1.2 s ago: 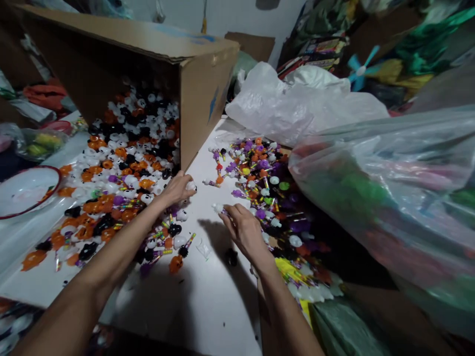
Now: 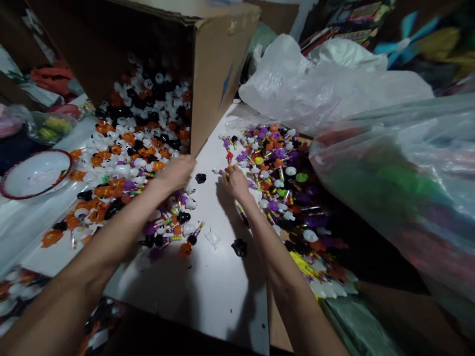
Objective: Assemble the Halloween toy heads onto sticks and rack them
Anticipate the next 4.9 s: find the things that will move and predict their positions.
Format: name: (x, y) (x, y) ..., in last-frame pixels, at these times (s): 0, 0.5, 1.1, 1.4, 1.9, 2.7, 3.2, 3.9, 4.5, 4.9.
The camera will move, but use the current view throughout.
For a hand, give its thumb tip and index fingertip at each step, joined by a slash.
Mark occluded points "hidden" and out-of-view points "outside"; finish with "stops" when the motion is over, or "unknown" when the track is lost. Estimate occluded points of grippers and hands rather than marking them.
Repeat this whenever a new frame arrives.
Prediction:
black toy head: (200, 178) (200, 197) (213, 240) hidden hidden hidden hidden hidden hidden hidden
white-topped toy stick: (219, 172) (217, 202) (222, 254) hidden hidden hidden hidden hidden hidden hidden
black toy head: (239, 247) (239, 247) (239, 247) (239, 247) (225, 246) (207, 266) hidden hidden hidden hidden
black-topped toy stick: (247, 221) (247, 221) (247, 221) (247, 221) (243, 232) (220, 262) hidden hidden hidden hidden
white toy head: hidden hidden hidden hidden hidden hidden hidden (220, 243) (201, 245) hidden
black-topped toy stick: (267, 247) (267, 247) (267, 247) (267, 247) (267, 247) (267, 247) (267, 247) (276, 227) (213, 254) (199, 261)
left hand: (182, 177)/(188, 171) (204, 204)/(205, 193) (213, 246)/(215, 228) (169, 203)/(173, 180) (230, 254)/(238, 242) (208, 279)/(223, 237) (176, 237)/(199, 218) (229, 249)/(226, 236) (206, 238)/(204, 233) (187, 264)/(197, 254)
right hand: (224, 174)/(223, 175) (225, 205)/(221, 201) (216, 238)/(216, 247) (259, 212)/(254, 215) (253, 233)/(248, 229) (217, 265)/(213, 261) (237, 250)/(228, 245) (280, 237)/(275, 235) (227, 264)/(216, 255) (209, 255)/(204, 264)

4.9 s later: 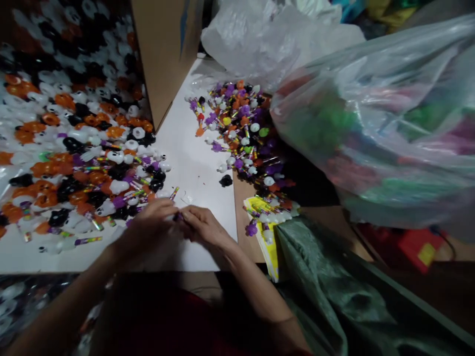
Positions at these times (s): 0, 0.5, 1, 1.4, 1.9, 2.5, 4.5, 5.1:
black toy head: (226, 181) (232, 170) (186, 186) (187, 197) (134, 180) (152, 188) (195, 210) (195, 210)
white-topped toy stick: hidden hidden (202, 192) (199, 203) (159, 190) (164, 195) (209, 211) (209, 211)
orange-topped toy stick: (200, 132) (200, 132) (200, 132) (200, 132) (200, 132) (200, 132) (172, 153) (183, 187)
white toy head: hidden hidden hidden hidden hidden hidden (150, 146) (173, 180)
left hand: (166, 220)/(174, 210) (233, 184)/(234, 181) (184, 182)/(183, 182) (188, 196)/(184, 189) (129, 177)/(126, 171) (143, 183)/(144, 180) (147, 137)/(142, 140) (177, 181)/(173, 172)
right hand: (186, 209)/(183, 218) (231, 165)/(230, 166) (206, 200)/(203, 197) (199, 205)/(196, 208) (162, 188)/(167, 203) (169, 198)/(166, 200) (180, 152)/(179, 154) (184, 186)/(181, 194)

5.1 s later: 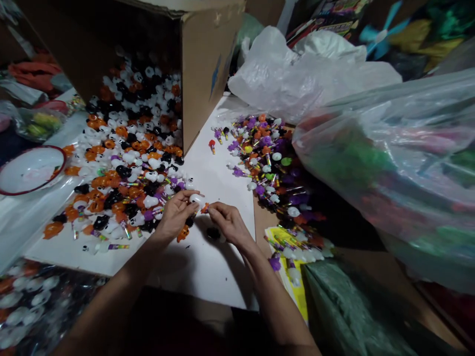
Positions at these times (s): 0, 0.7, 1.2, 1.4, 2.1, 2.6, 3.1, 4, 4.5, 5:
orange pumpkin toy head: hidden hidden hidden (193, 189) (194, 202) hidden hidden hidden hidden hidden
white-topped toy stick: hidden (234, 167) (198, 188) (204, 196) (206, 207) hidden hidden hidden hidden hidden
purple-topped toy stick: (237, 172) (237, 172) (237, 172) (237, 172) (237, 172) (229, 163) (215, 161) (205, 209) hidden hidden
white toy head: hidden hidden hidden hidden hidden hidden (174, 143) (198, 200) hidden hidden
red-topped toy stick: (212, 144) (212, 144) (212, 144) (212, 144) (212, 144) (212, 144) (212, 144) (212, 144) (213, 142) (197, 173)
left hand: (201, 203)/(197, 193) (183, 152)/(181, 148) unknown
right hand: (206, 208)/(203, 215) (239, 169)/(241, 169) (210, 191)/(209, 189) (211, 202)/(210, 200) (210, 211)/(207, 209) (232, 167)/(231, 167) (219, 169)/(220, 168) (205, 202)/(201, 214) (214, 147)/(218, 145) (203, 183)/(203, 178)

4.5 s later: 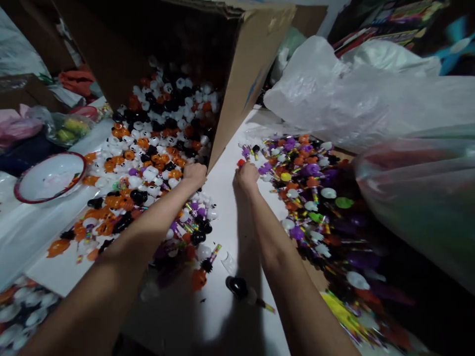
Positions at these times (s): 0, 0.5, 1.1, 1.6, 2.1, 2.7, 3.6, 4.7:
red-topped toy stick: (241, 163) (227, 216) (244, 257) (182, 224) hidden hidden hidden hidden
black toy head: hidden (209, 201) (231, 247) (172, 220) hidden hidden hidden hidden
purple-topped toy stick: (246, 152) (246, 152) (246, 152) (246, 152) (249, 149) (264, 258) (170, 206) hidden
white toy head: hidden hidden hidden hidden (215, 215) (232, 231) (159, 205) hidden
left hand: (207, 176)/(206, 177) (208, 189)/(207, 190) (234, 239)/(225, 229) (186, 222)/(182, 204) (216, 204)/(214, 203) (232, 226)/(226, 227) (182, 215)/(181, 195) (218, 210)/(225, 201)
right hand: (241, 168)/(246, 165) (233, 228)/(232, 218) (250, 264)/(244, 249) (239, 226)/(235, 230) (245, 159)/(244, 154) (269, 268)/(258, 253) (263, 249)/(257, 239) (273, 212)/(271, 206)

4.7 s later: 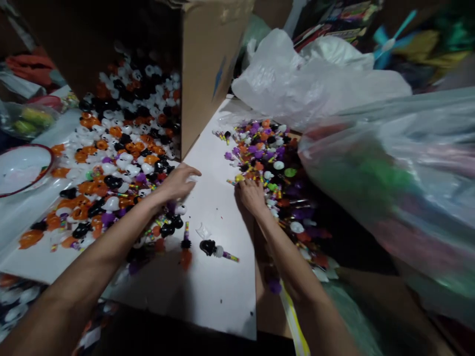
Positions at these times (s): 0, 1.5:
white toy head: (191, 180) (188, 247)
orange-topped toy stick: (235, 183) (198, 242)
left hand: (191, 186)/(197, 179) (185, 247)/(192, 236)
right hand: (241, 186)/(239, 182) (191, 246)/(193, 248)

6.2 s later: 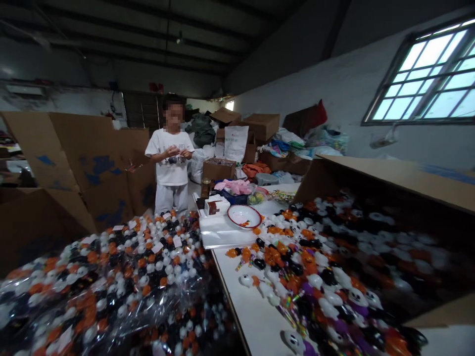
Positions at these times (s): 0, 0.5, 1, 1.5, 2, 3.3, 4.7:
white ghost toy on stick: (293, 342) (293, 342) (293, 342) (293, 342) hidden (280, 350) outside

